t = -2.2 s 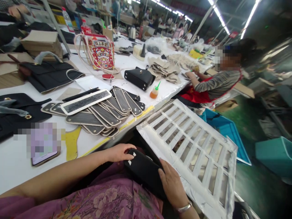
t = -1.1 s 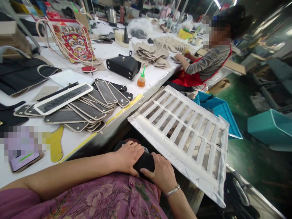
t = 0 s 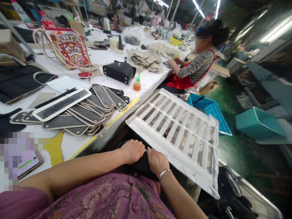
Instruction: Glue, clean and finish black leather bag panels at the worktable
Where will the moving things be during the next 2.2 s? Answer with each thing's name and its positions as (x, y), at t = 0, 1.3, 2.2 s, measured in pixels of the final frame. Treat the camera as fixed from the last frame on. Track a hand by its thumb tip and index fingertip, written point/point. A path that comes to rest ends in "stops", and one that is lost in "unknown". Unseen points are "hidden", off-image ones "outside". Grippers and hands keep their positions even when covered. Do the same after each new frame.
black leather bag: (141, 164) (142, 166) (148, 173)
left hand: (145, 151)/(142, 150) (129, 156)/(131, 149) (162, 176)/(161, 163)
right hand: (148, 149)/(150, 155) (157, 165)/(158, 163) (170, 178)/(166, 167)

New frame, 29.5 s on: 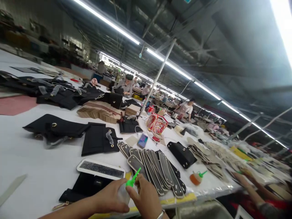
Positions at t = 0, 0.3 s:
clear glue bottle with green nozzle: (125, 192) (125, 185)
left hand: (126, 213)/(131, 192) (130, 191)/(132, 178)
right hand: (128, 188)/(133, 185) (126, 179)/(131, 179)

